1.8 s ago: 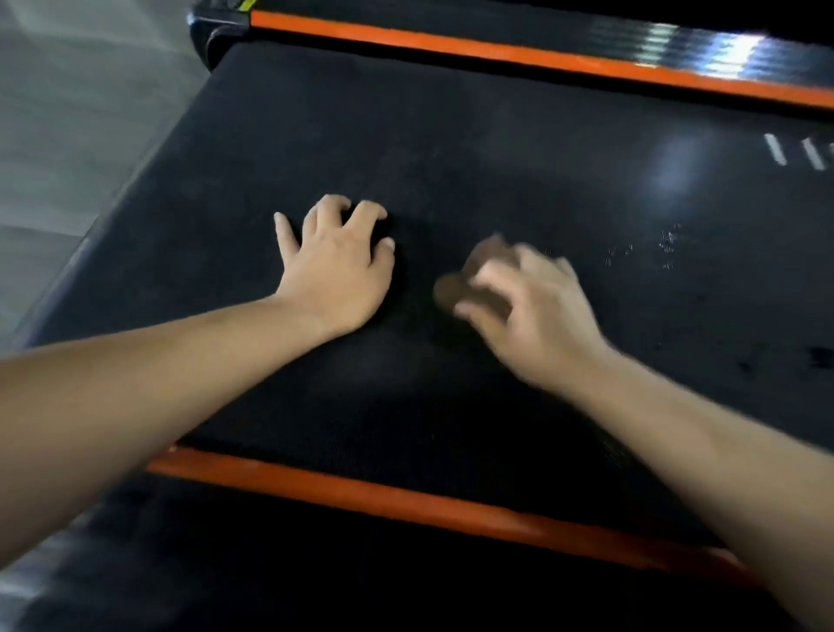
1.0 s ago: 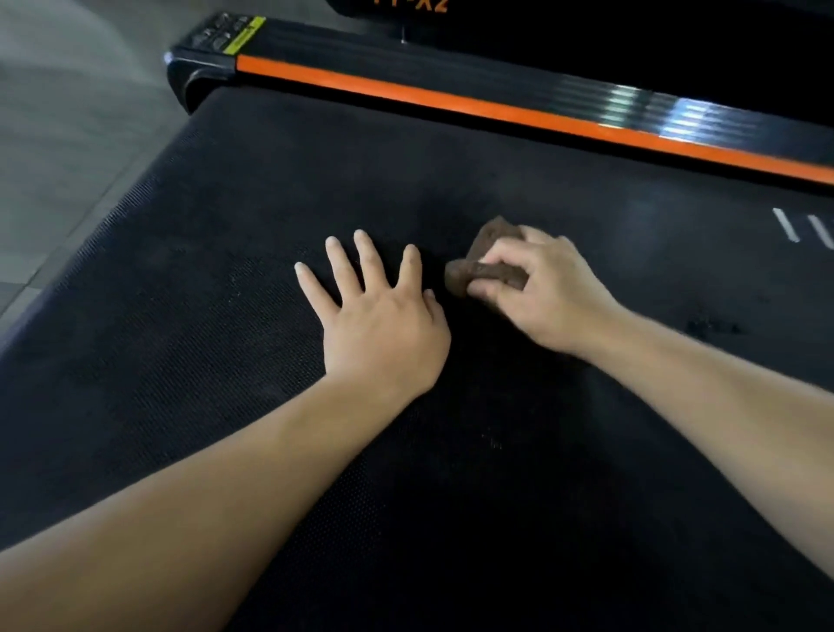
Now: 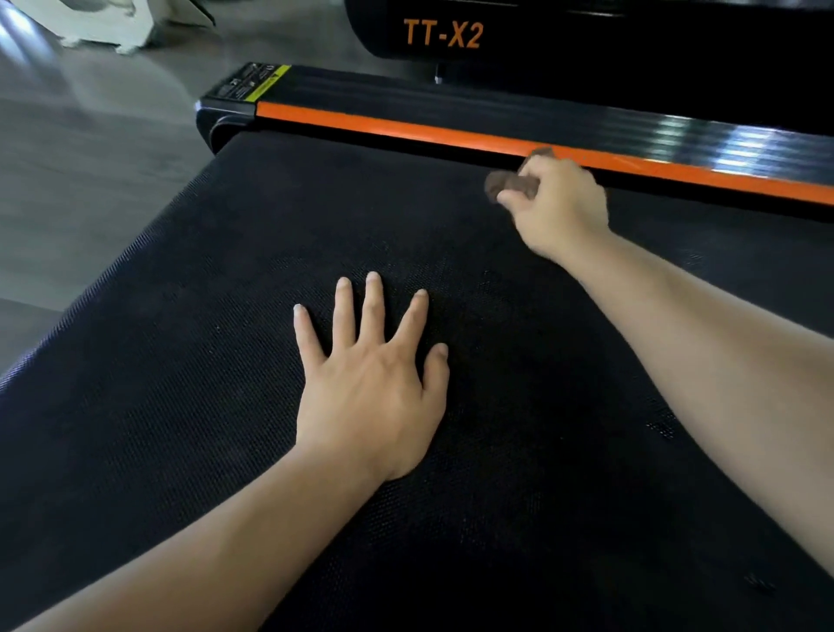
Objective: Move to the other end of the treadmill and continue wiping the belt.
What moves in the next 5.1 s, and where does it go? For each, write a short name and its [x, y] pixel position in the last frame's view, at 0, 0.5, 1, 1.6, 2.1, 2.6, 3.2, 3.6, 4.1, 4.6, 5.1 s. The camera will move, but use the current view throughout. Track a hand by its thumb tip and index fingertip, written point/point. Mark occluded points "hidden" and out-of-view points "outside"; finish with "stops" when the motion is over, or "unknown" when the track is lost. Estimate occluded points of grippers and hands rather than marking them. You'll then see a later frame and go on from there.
brown cloth: [519, 181] [553, 210] [594, 200] [548, 294] [589, 335] [647, 311] [544, 513] [546, 598] outside [753, 582] [683, 552]
left hand: [441, 343]/[419, 283] [440, 342]/[418, 282] [440, 340]/[418, 283] [439, 342]/[418, 285] [437, 341]/[416, 285] [437, 342]/[415, 287] [432, 349]/[415, 303] [409, 480]/[407, 400] [408, 477]/[406, 400] [487, 461]/[469, 400] [523, 472]/[502, 392]
right hand: [498, 191]/[513, 192] [533, 222]/[547, 226] [564, 214]/[583, 219] [523, 315]/[546, 322] [571, 354]/[592, 353] [617, 312]/[631, 317] [522, 547]/[549, 537] outside/[548, 617] outside [705, 613]/[727, 604] [660, 575]/[679, 567]

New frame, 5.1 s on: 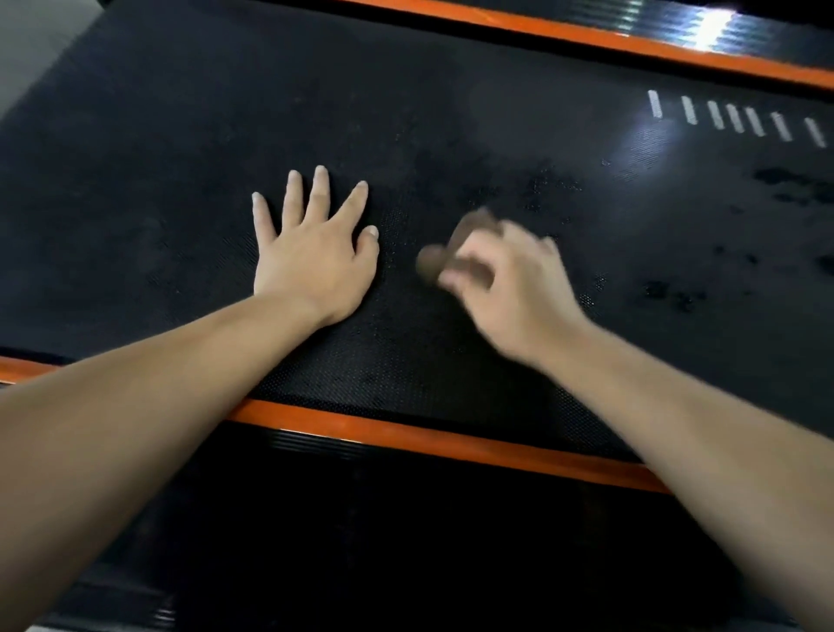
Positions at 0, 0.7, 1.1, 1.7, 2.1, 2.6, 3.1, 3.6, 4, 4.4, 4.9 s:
brown cloth: [460, 255] [502, 152] [503, 140] [492, 110] [501, 68] [496, 35] [517, 68] [560, 50] [583, 67] [582, 105] [558, 178]
left hand: [367, 226]/[358, 181] [365, 216]/[357, 191] [398, 171]/[391, 136] [406, 170]/[398, 137] [431, 149]/[414, 112] [434, 149]/[417, 110] [433, 148]/[416, 110] [433, 149]/[416, 111] [432, 149]/[413, 113] [429, 152]/[412, 118] [428, 153]/[411, 121]
right hand: [444, 269]/[461, 269] [482, 162]/[495, 161] [484, 155]/[499, 154] [470, 127]/[489, 126] [481, 82]/[495, 82] [482, 40]/[490, 45] [502, 77]/[513, 82] [546, 55]/[556, 66] [563, 72]/[574, 79] [556, 117]/[574, 122] [538, 183]/[563, 197]

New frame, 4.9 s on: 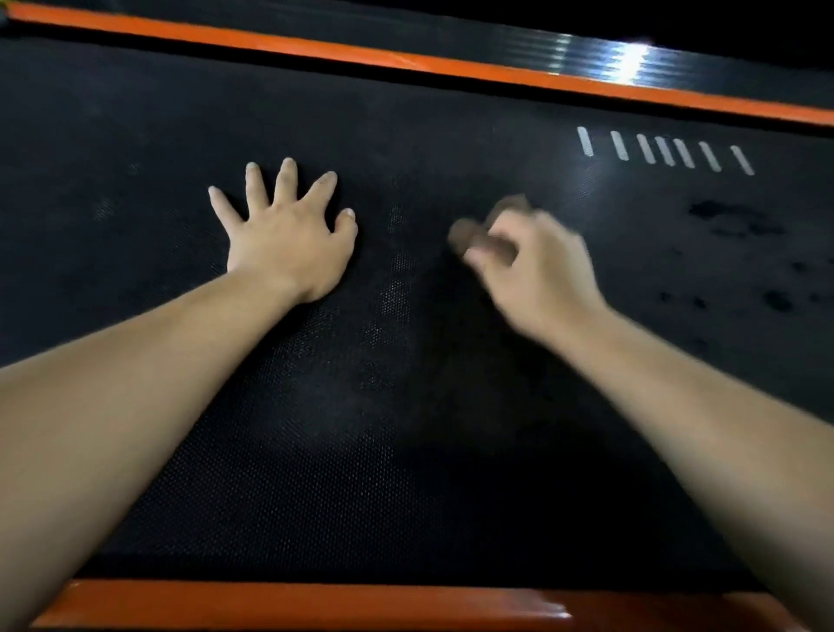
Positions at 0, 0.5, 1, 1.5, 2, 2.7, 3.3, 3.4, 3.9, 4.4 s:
brown cloth: [487, 235] [463, 376] [472, 411] [597, 391] [588, 280] [566, 199] [522, 199] [531, 175] [568, 106] [559, 114]
left hand: [345, 212]/[327, 176] [382, 325]/[370, 267] [377, 331]/[368, 274] [390, 318]/[372, 278] [435, 290]/[416, 244] [439, 292]/[421, 250] [473, 250]/[439, 203] [473, 250]/[439, 203] [488, 253]/[459, 204] [489, 252]/[459, 203]
right hand: [466, 242]/[496, 254] [443, 412]/[463, 403] [464, 440]/[482, 423] [577, 414]/[593, 404] [557, 299]/[581, 298] [539, 213]/[560, 214] [505, 221]/[522, 220] [515, 196]/[531, 193] [552, 110]/[566, 111] [543, 125]/[558, 126]

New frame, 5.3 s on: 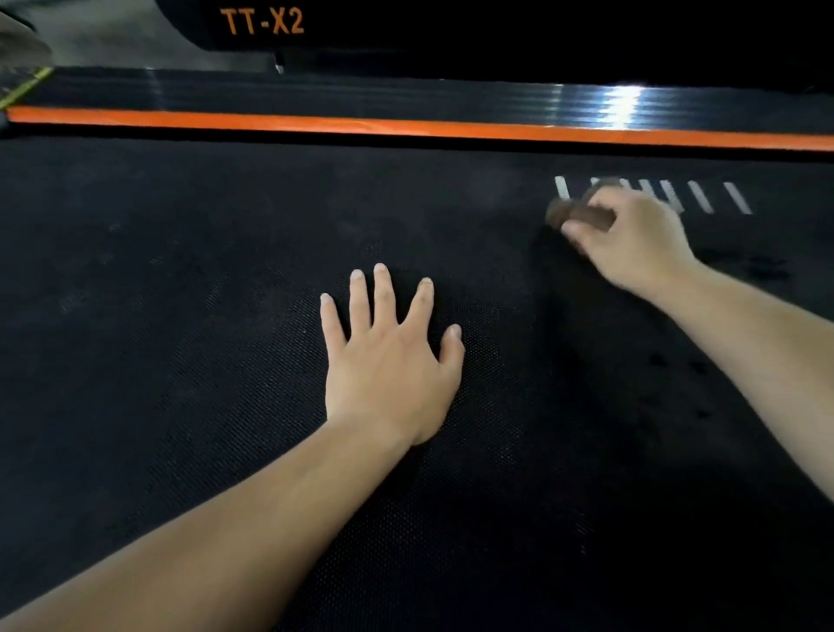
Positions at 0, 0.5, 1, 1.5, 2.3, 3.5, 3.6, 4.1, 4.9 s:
brown cloth: [582, 210] [630, 260] [594, 403] [630, 539] [723, 569] [688, 355] [708, 283] [647, 229] [615, 168]
left hand: [453, 326]/[423, 274] [449, 327]/[419, 278] [447, 326]/[420, 281] [477, 410]/[444, 342] [476, 426]/[444, 363] [572, 391]/[546, 339] [577, 353]/[552, 307] [575, 323]/[535, 273] [585, 324]/[554, 271]
right hand: [562, 229]/[580, 229] [600, 268]/[624, 276] [568, 430]/[593, 425] [606, 590]/[626, 569] [711, 608]/[729, 587] [669, 380]/[683, 373] [680, 298]/[699, 300] [625, 249]/[644, 247] [596, 179]/[609, 179]

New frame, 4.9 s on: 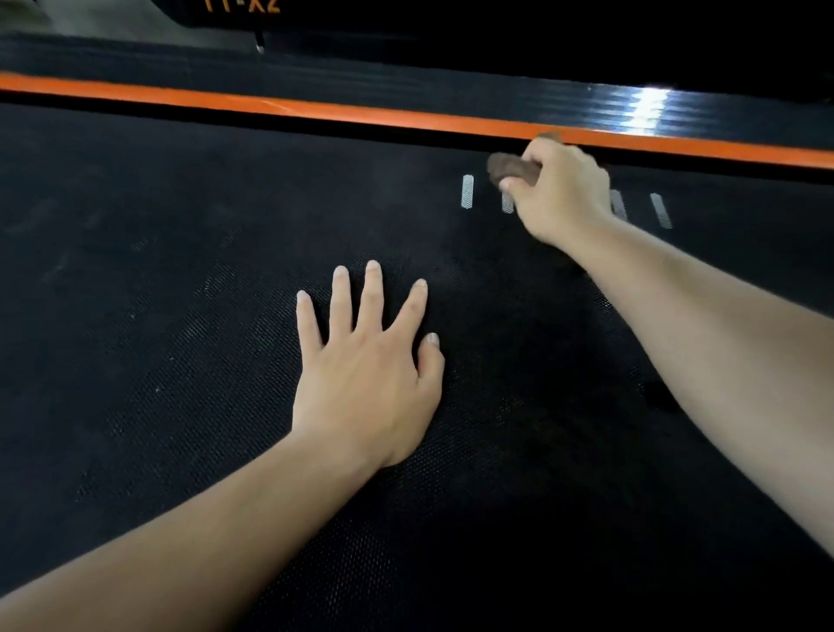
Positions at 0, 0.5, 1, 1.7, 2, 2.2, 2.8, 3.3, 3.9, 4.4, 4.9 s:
brown cloth: [520, 167] [552, 183] [598, 178] [599, 324] [567, 468] [654, 365] outside [746, 555] [692, 423] [658, 409] [677, 266]
left hand: [430, 334]/[419, 274] [430, 333]/[416, 274] [431, 332]/[417, 274] [425, 333]/[413, 279] [424, 332]/[412, 278] [425, 335]/[411, 282] [422, 337]/[412, 292] [524, 378]/[512, 329] [548, 395]/[535, 337] [551, 397]/[536, 336] [559, 404]/[542, 334]
right hand: [500, 178]/[515, 179] [532, 202]/[547, 200] [580, 186]/[595, 188] [578, 344]/[601, 340] [546, 509]/[566, 494] [617, 379]/[644, 385] outside [733, 600]/[733, 564] [650, 449]/[694, 443] [635, 445]/[652, 437] [655, 285]/[671, 279]

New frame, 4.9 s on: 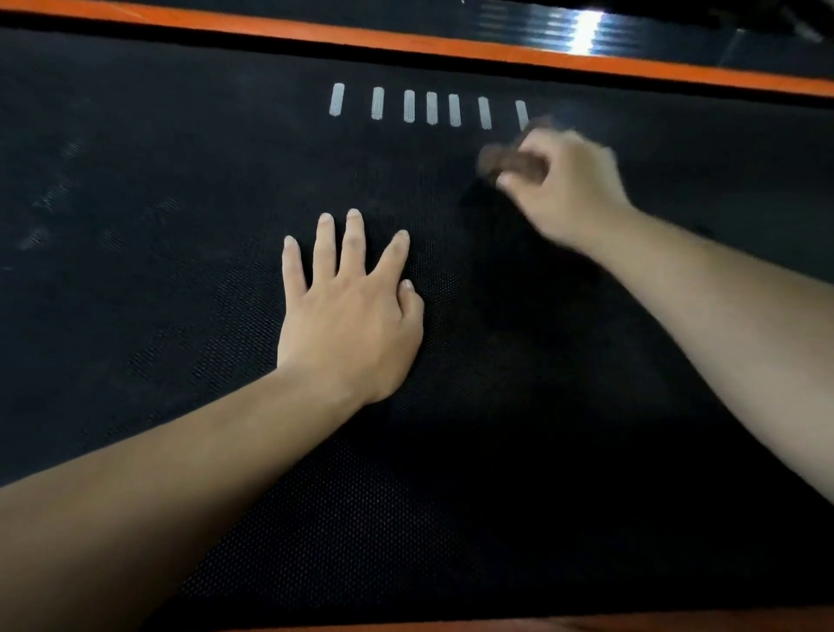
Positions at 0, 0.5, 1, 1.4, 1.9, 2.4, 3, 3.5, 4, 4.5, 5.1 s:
brown cloth: [515, 158] [515, 111] [504, 94] [529, 117] [582, 153] [624, 219] [543, 393] [661, 386] [666, 355] [606, 325] [642, 232]
left hand: [403, 281]/[395, 225] [428, 257]/[403, 220] [447, 265]/[422, 208] [448, 265]/[422, 207] [448, 268]/[420, 213] [445, 268]/[418, 216] [437, 273]/[413, 224] [457, 331]/[431, 275] [504, 317]/[474, 275] [505, 314]/[477, 268] [511, 317]/[493, 259]
right hand: [498, 177]/[513, 172] [494, 125]/[506, 118] [490, 112]/[500, 107] [513, 138]/[525, 131] [560, 176]/[579, 174] [596, 231]/[615, 232] [521, 424]/[541, 419] [627, 416]/[646, 406] [638, 380]/[658, 372] [583, 353]/[602, 342] [620, 245]/[634, 237]

